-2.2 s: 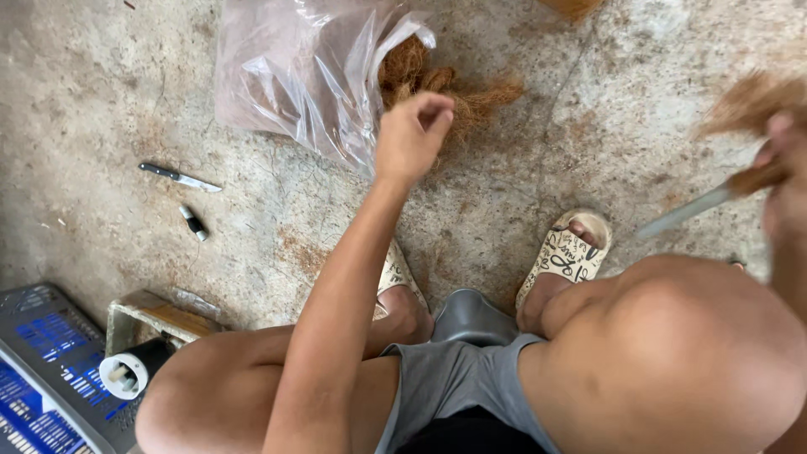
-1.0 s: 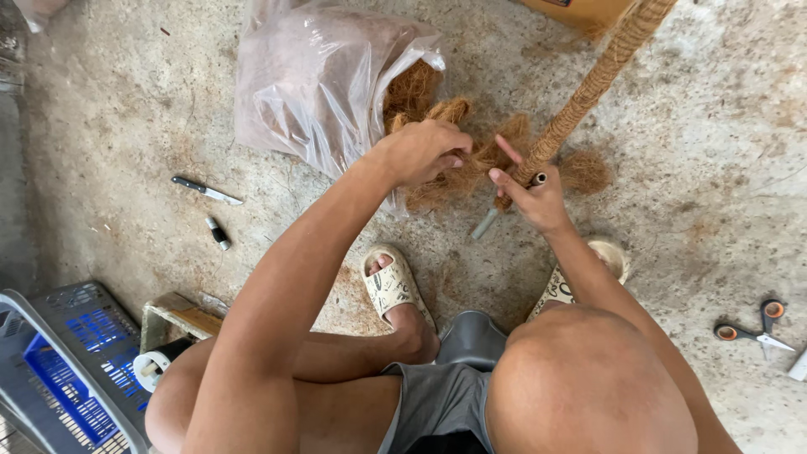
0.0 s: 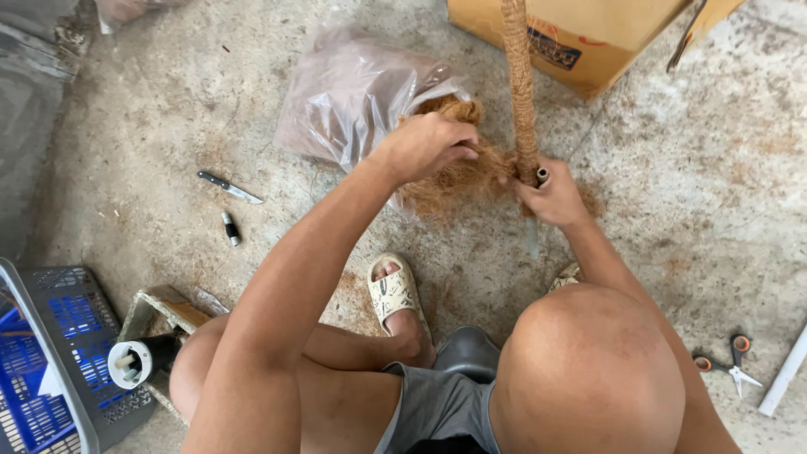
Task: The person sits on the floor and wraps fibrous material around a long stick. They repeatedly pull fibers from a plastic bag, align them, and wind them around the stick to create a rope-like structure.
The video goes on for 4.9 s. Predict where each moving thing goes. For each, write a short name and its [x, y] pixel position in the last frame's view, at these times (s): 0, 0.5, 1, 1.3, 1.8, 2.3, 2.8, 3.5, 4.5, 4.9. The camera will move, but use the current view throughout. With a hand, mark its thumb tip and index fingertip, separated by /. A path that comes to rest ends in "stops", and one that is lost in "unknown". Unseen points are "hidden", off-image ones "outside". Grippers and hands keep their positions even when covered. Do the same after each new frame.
coir-wrapped pole: [521, 86] [493, 46] [549, 22] [529, 31] [512, 55] outside outside outside outside outside
loose tuft of coconut fiber: [456, 119] [304, 6] [426, 54] [454, 82] [393, 83] [352, 32] outside [412, 43] [344, 22] [381, 23]
short narrow tube: [542, 174] [522, 173] [545, 121] [541, 123] [548, 158] [568, 84] outside [527, 28] [535, 12] [515, 5]
left hand: [473, 156]/[465, 150] outside [392, 77]/[399, 68] [446, 102]/[445, 84] [395, 80]/[404, 79] [338, 37]/[366, 38] outside/[403, 23] [389, 61]/[399, 73] [298, 15]/[313, 0] [371, 43]/[390, 38]
right hand: [506, 181]/[509, 174] [490, 179]/[493, 168] [485, 130]/[495, 78] [481, 130]/[491, 117] [498, 174]/[507, 173] [495, 101]/[495, 69] [411, 18]/outside [447, 95]/[468, 86] [446, 67]/[452, 63] [419, 50]/[432, 42]

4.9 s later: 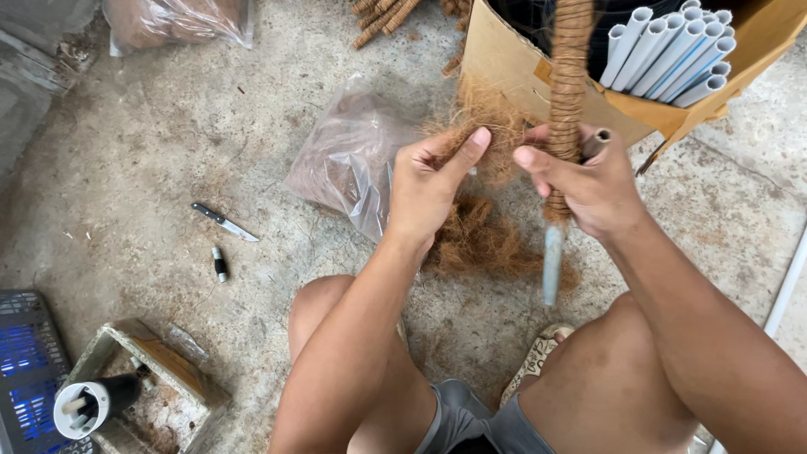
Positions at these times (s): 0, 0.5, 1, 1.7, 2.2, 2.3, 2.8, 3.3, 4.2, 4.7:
coir-wrapped pole: [567, 88] [557, 90] [728, 78] [607, 76] [608, 80] [601, 80] [593, 77] [637, 74] [635, 90] [643, 195]
loose tuft of coconut fiber: [489, 129] [483, 126] [345, 95] [479, 128] [505, 125] [505, 129] [504, 130] [534, 146] [554, 143] [617, 135]
short narrow tube: [598, 141] [586, 135] [748, 117] [621, 141] [624, 143] [613, 146] [603, 140] [641, 132] [644, 152] hidden
left hand: [482, 141]/[488, 138] [473, 126]/[482, 122] [353, 94]/[363, 94] [437, 114]/[451, 114] [458, 126]/[462, 113] [474, 133]/[476, 117] [510, 156]/[523, 144] [527, 172]/[526, 151] [543, 163]/[539, 175] [544, 195]/[520, 207]
right hand: [518, 153]/[524, 149] [515, 156]/[529, 149] [647, 115]/[668, 120] [545, 150]/[558, 143] [543, 148]/[556, 144] [535, 151]/[547, 146] [526, 145]/[538, 137] [558, 135]/[571, 123] [567, 154]/[574, 137] [645, 125]/[663, 119]

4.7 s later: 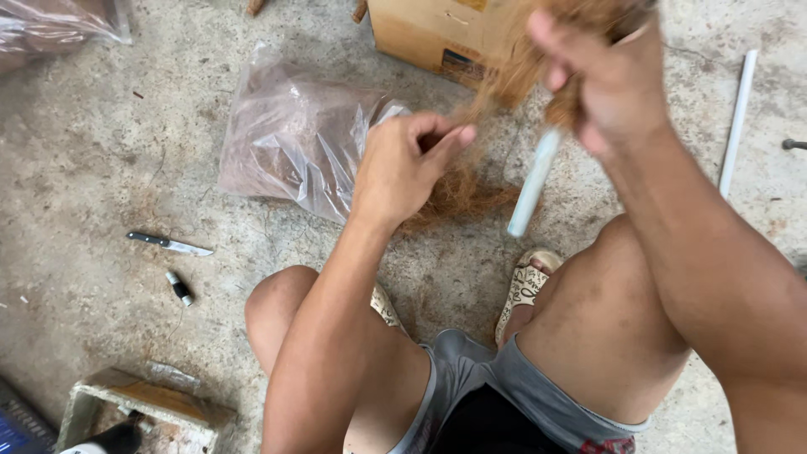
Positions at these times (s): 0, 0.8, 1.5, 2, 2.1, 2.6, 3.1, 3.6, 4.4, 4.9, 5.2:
coir-wrapped pole: [561, 111] [665, 155] [659, 200] [669, 204] [675, 205] [664, 188] [685, 189] [775, 215] [698, 166] [747, 191] [747, 179]
wad of coconut fiber: [504, 199] [504, 199] [504, 199] [535, 214] [558, 209] [596, 205] [578, 212] [548, 192] [572, 197] [551, 195] [565, 191]
short narrow tube: hidden hidden [651, 237] [647, 251] [649, 253] [640, 235] [668, 238] [760, 244] [676, 223] [718, 240] [710, 238]
right hand: [546, 32]/[564, 21] [607, 141]/[620, 148] [611, 227]/[615, 230] [610, 236]/[614, 240] [613, 237]/[618, 241] [603, 217]/[609, 224] [619, 225]/[625, 230] [709, 220]/[718, 224] [625, 208]/[633, 213] [662, 218]/[672, 218] [671, 204]/[675, 201]

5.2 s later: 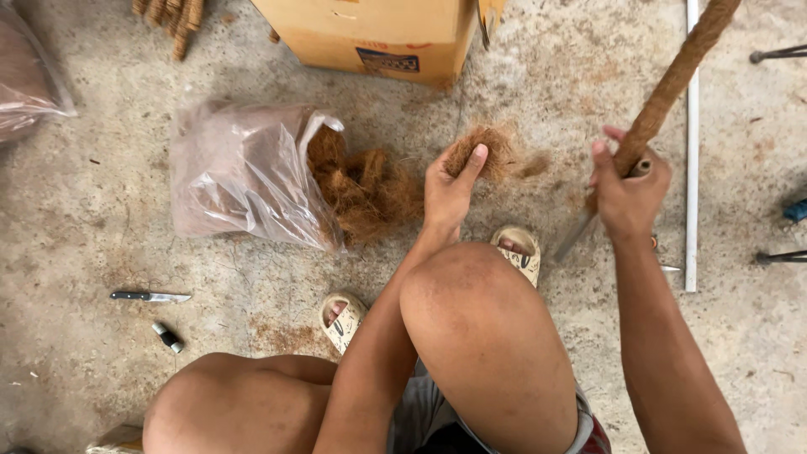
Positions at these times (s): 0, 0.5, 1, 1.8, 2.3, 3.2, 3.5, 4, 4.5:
coir-wrapped pole: [666, 91] [580, 63] [617, 26] hidden outside [649, 28] [623, 70] outside outside
wad of coconut fiber: [485, 151] [479, 110] [345, 90] [303, 28] [251, 76] [452, 82] [484, 79] [583, 81] outside
short narrow tube: [641, 166] [565, 144] [591, 140] [411, 11] [650, 51] hidden hidden hidden hidden
left hand: [484, 147]/[484, 139] [463, 114]/[476, 98] [317, 86]/[329, 64] outside [232, 55]/[247, 33] [475, 53]/[474, 45] [497, 62]/[493, 66] [584, 62]/[605, 45] outside
right hand: [590, 140]/[601, 133] [505, 152]/[517, 142] [545, 124]/[555, 116] [306, 62]/[315, 49] [596, 45]/[600, 43] [586, 113]/[595, 136] [585, 149]/[599, 172] [581, 107]/[562, 92] outside

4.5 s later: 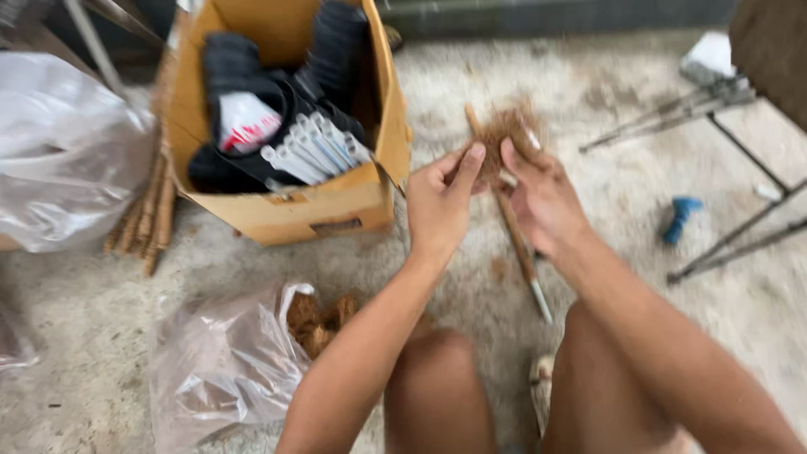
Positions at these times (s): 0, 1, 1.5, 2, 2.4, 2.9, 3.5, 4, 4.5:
wad of coconut fiber: [501, 141] [507, 172] [519, 156] [497, 181] [506, 163] [503, 182] [509, 194] [510, 170] [516, 178]
left hand: [475, 152]/[483, 153] [497, 166]/[505, 125] [523, 173]/[480, 119] [495, 151]/[500, 136] [498, 167]/[484, 108] [507, 158]/[459, 119] [486, 175]/[514, 159] [506, 149]/[479, 111] [518, 180]/[504, 119]
right hand: [507, 146]/[496, 141] [505, 158]/[486, 162] [501, 156]/[491, 156] [484, 179]/[473, 177] [491, 166]/[479, 169] [489, 176]/[483, 175] [500, 178]/[484, 174] [503, 168]/[492, 158] [508, 153]/[494, 151]

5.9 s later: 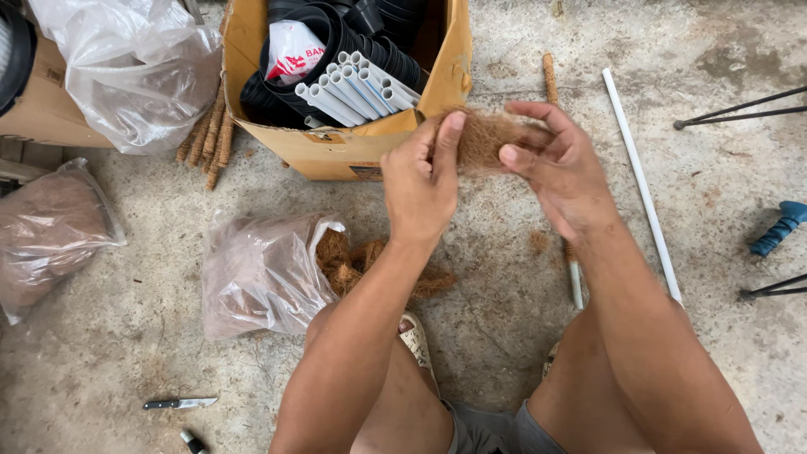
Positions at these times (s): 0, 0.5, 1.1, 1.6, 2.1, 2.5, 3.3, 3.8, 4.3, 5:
wad of coconut fiber: [487, 141] [515, 139] [508, 173] [525, 160] [503, 181] [511, 192] [527, 174] [518, 191] [510, 172] [527, 190]
left hand: [464, 127]/[473, 127] [493, 141]/[476, 136] [497, 148]/[521, 105] [528, 190]/[501, 102] [505, 149]/[516, 131] [487, 158]/[514, 152] [527, 186]/[537, 111] [514, 167]/[516, 127] [500, 151]/[508, 129] [496, 177]/[528, 158]
right hand: [496, 158]/[497, 120] [502, 148]/[489, 133] [504, 166]/[489, 163] [502, 179]/[498, 177] [494, 175]/[483, 172] [502, 182]/[491, 171] [519, 164]/[507, 161] [500, 181]/[488, 174] [490, 178]/[481, 166] [513, 188]/[495, 180]

